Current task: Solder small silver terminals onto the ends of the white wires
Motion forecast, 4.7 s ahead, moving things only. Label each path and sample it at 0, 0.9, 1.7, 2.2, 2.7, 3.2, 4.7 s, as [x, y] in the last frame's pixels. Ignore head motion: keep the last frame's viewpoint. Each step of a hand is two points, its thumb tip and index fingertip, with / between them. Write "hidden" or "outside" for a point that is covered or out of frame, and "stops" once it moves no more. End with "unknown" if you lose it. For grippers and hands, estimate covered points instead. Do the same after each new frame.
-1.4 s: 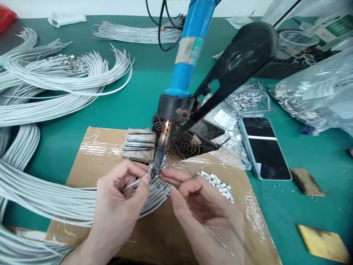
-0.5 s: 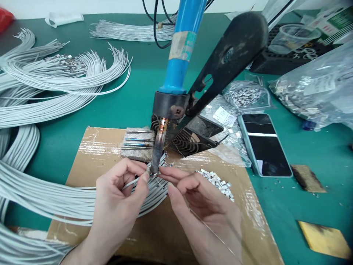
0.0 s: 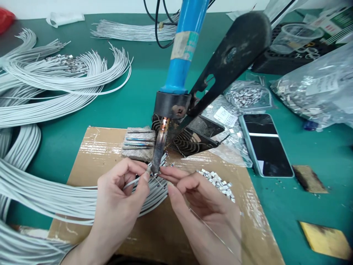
right hand: [168, 182]/[173, 201] [166, 183]/[171, 200] [166, 180]/[173, 201] [166, 180]/[171, 200] [166, 181]/[171, 200] [166, 181]/[170, 199] [164, 182]/[168, 195]

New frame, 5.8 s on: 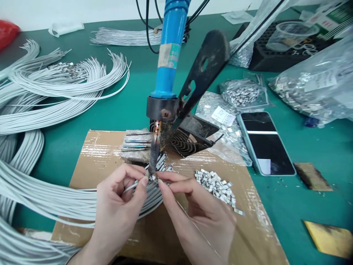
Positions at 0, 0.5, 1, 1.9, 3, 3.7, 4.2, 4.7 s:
left hand: [148, 178]/[148, 186] [146, 176]/[148, 185] [147, 177]/[149, 186] [145, 177]/[148, 186] [145, 177]/[147, 185] [144, 177]/[148, 185] [146, 176]/[148, 185] [140, 186]/[148, 188]

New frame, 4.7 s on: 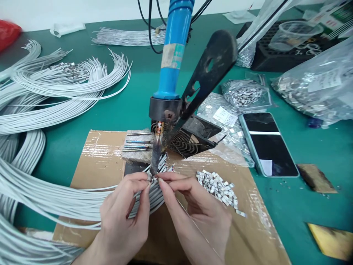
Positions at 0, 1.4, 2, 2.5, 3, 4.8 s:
white wire: [79, 227] [80, 226] [78, 231] [80, 237] [82, 237] hidden
thin solder wire: [192, 220] [191, 220] [194, 221] [194, 230] [197, 226] [248, 259]
small silver terminal: [155, 177] [155, 177] [155, 182] [156, 195] [157, 197] hidden
left hand: [141, 187]/[149, 189] [143, 183]/[148, 186] [147, 184]/[148, 190] [157, 196]/[151, 204] [162, 204]/[152, 209] unknown
right hand: [163, 183]/[163, 193] [163, 181]/[163, 192] [168, 177]/[163, 188] [160, 184]/[161, 205] [159, 184]/[164, 208] [206, 216]/[203, 216]

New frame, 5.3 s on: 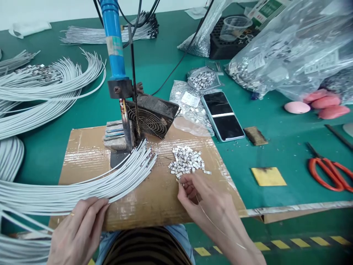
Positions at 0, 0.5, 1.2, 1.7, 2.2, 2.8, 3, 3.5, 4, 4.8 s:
white wire: hidden [78, 236] [76, 222] [71, 221] [67, 229] [68, 216] [68, 217] [68, 216] [69, 216] [69, 213]
thin solder wire: [212, 222] [211, 216] [179, 212] [176, 208] [177, 207] [171, 211] [168, 212] [174, 200] [173, 210] [176, 193]
small silver terminal: [179, 180] [177, 177] [147, 196] [146, 197] [143, 198] [141, 191] [139, 187] [142, 190] [140, 185] [139, 185]
left hand: [102, 208]/[107, 199] [151, 229]/[154, 236] [145, 190]/[140, 207] [144, 190]/[138, 205] [142, 194]/[135, 209] [141, 182]/[136, 195] [142, 182]/[136, 191] [138, 187]/[139, 192] [139, 187]/[138, 192] [137, 186]/[133, 190]
right hand: [184, 183]/[179, 184] [180, 181]/[176, 182] [146, 195]/[138, 193] [144, 194]/[139, 193] [141, 200]/[142, 206] [142, 192]/[138, 196] [143, 192]/[133, 189] [143, 188]/[134, 190] [152, 190]/[136, 181] [142, 180]/[138, 183]

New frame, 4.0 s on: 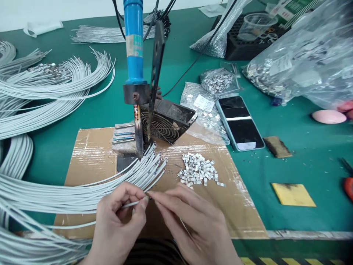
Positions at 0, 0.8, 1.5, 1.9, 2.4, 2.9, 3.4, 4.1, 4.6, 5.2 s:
white wire: [74, 227] [75, 224] [77, 221] [75, 221] [73, 214] [75, 207] stops
thin solder wire: [186, 230] [191, 210] [190, 207] [175, 185] [178, 202] [177, 193] stops
small silver terminal: [149, 196] [148, 197] [149, 196] [151, 187] [145, 169] [143, 162] stops
left hand: [148, 197]/[147, 203] [145, 196]/[142, 201] [146, 194]/[142, 203] [144, 188]/[140, 195] [138, 171]/[137, 179] [137, 164]/[137, 171] [136, 161]/[136, 167] [134, 161]/[134, 168] [134, 161]/[134, 168] [138, 162]/[135, 167]
right hand: [162, 202]/[146, 192] [151, 190]/[147, 194] [150, 190]/[146, 194] [174, 180]/[159, 173] [160, 174]/[158, 189] [156, 170]/[158, 181] [155, 166]/[157, 178] stops

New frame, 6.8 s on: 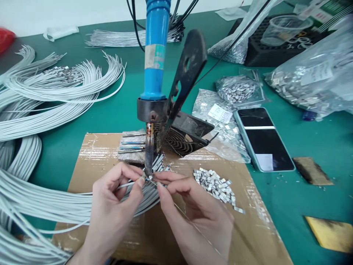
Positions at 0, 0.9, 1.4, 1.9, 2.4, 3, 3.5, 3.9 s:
white wire: [73, 227] [72, 227] [72, 227] [72, 231] [77, 255] outside stops
thin solder wire: [190, 222] [188, 220] [186, 221] [187, 223] [271, 226] outside outside outside
small silver terminal: [149, 177] [151, 178] [150, 178] [150, 180] [172, 249] outside stops
small silver terminal: hidden hidden hidden hidden hidden hidden [199, 215] [191, 222]
left hand: [145, 178]/[143, 186] [146, 177]/[144, 187] [142, 177]/[143, 187] [141, 179]/[142, 189] [155, 235]/[157, 254] [110, 228]/[125, 224] outside [158, 223]/[156, 231]
right hand: [161, 185]/[163, 198] [161, 184]/[162, 197] [159, 183]/[158, 195] [158, 187]/[158, 200] [291, 201]/[228, 196] [215, 208]/[209, 211] [200, 216]/[200, 217] [195, 221]/[191, 216]

